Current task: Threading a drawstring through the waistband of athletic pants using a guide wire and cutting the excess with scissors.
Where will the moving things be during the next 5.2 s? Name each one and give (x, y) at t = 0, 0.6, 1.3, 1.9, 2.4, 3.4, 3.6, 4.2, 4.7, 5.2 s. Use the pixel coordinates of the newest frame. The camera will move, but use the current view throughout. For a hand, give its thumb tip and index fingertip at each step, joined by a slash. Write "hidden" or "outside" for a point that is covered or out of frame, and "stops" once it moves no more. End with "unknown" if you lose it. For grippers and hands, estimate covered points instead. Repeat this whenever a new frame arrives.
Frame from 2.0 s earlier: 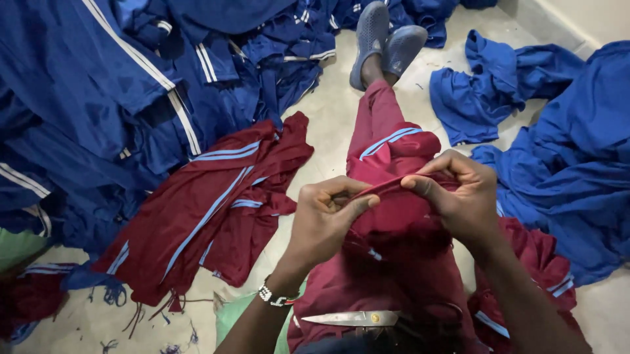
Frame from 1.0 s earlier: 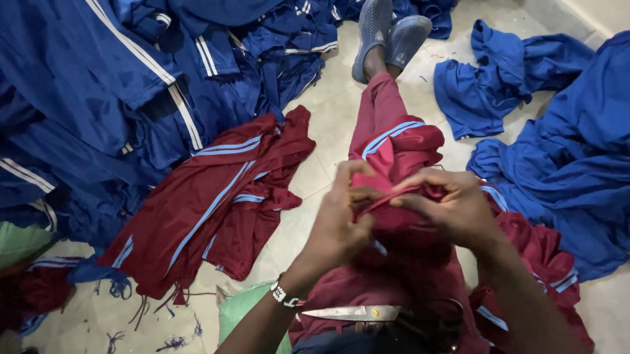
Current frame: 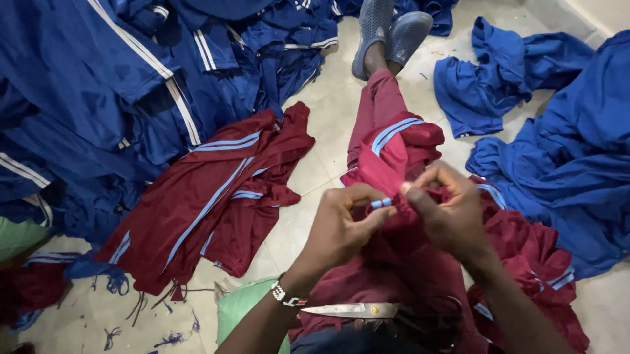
maroon athletic pants with light blue stripes: (399, 182) (401, 181) (422, 181) (408, 189) (402, 180) (400, 184) (400, 183) (408, 192) (415, 199) (420, 198)
left hand: (391, 209)/(395, 204) (405, 208)/(388, 234) (390, 234)/(359, 265) (388, 196)/(385, 189) (342, 194)/(369, 177) (392, 201)/(389, 191) (389, 203)/(386, 185) (403, 193)/(405, 190) (414, 188)/(412, 189) (415, 194)/(410, 191)
right hand: (404, 180)/(412, 189) (418, 202)/(398, 204) (465, 147)/(487, 145) (428, 166)/(430, 177) (444, 167)/(445, 164) (402, 185)/(401, 170) (388, 203)/(392, 180) (424, 181)/(427, 185) (427, 187)/(432, 194) (436, 184)/(443, 191)

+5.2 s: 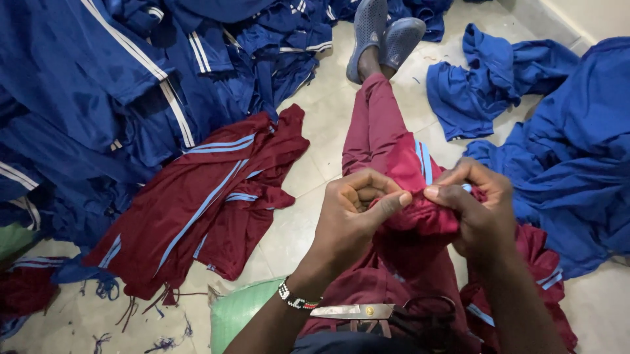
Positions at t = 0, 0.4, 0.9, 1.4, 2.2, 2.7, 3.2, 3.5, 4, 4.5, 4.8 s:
maroon athletic pants with light blue stripes: (415, 202) (419, 202) (412, 191) (389, 209) (402, 201) (384, 214) (379, 221) (392, 220) (384, 214) (388, 212) (398, 186)
thin metal guide wire: hidden hidden (390, 159) (372, 160) (444, 126) (387, 163) (392, 164) (400, 166) (462, 165) hidden hidden
maroon drawstring: hidden hidden hidden hidden hidden hidden (380, 188) (374, 177) (324, 192) (333, 197) hidden
left hand: (411, 197)/(405, 194) (416, 201)/(410, 195) (395, 185)/(389, 159) (357, 169)/(376, 178) (374, 232)/(364, 225) (367, 227)/(363, 240) (360, 197)/(363, 184) (356, 176)/(363, 174) (320, 196)/(312, 181) (330, 206)/(327, 208) (369, 171)/(373, 135)
right hand: (430, 188)/(437, 194) (433, 191)/(445, 196) (419, 172)/(432, 179) (399, 162)/(368, 152) (460, 101)/(442, 115) (407, 112)/(404, 127) (416, 99)/(409, 125) (427, 105)/(420, 132) (477, 130)/(473, 145) (353, 238)/(369, 222) (404, 158)/(416, 138)

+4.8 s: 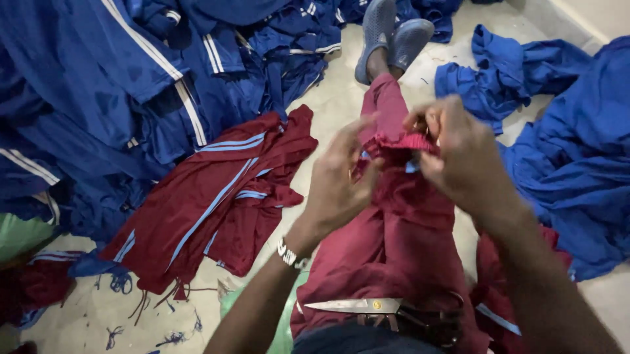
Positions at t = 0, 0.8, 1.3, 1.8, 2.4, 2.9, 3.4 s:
maroon athletic pants with light blue stripes: (406, 177) (401, 188) (386, 216) (397, 173) (378, 185) stops
large metal scissors with black handles: (376, 305) (376, 305) (376, 305) (376, 305) (381, 297) (352, 249) (314, 256)
thin metal guide wire: hidden hidden hidden hidden (316, 242) (287, 259) hidden
maroon drawstring: hidden hidden hidden (341, 164) (311, 211) (284, 220) (285, 195)
left hand: (377, 162)/(381, 125) (294, 142)/(301, 142) (269, 187)/(266, 197) (337, 153)/(345, 165) (310, 228)/(316, 234) (285, 246)/(288, 253) (280, 245)/(290, 245)
right hand: (412, 149)/(423, 128) (473, 286)/(487, 266) (478, 303)/(485, 326) (441, 312)/(437, 301) (441, 327)/(445, 288) (403, 275)/(408, 258) (351, 286)/(366, 247)

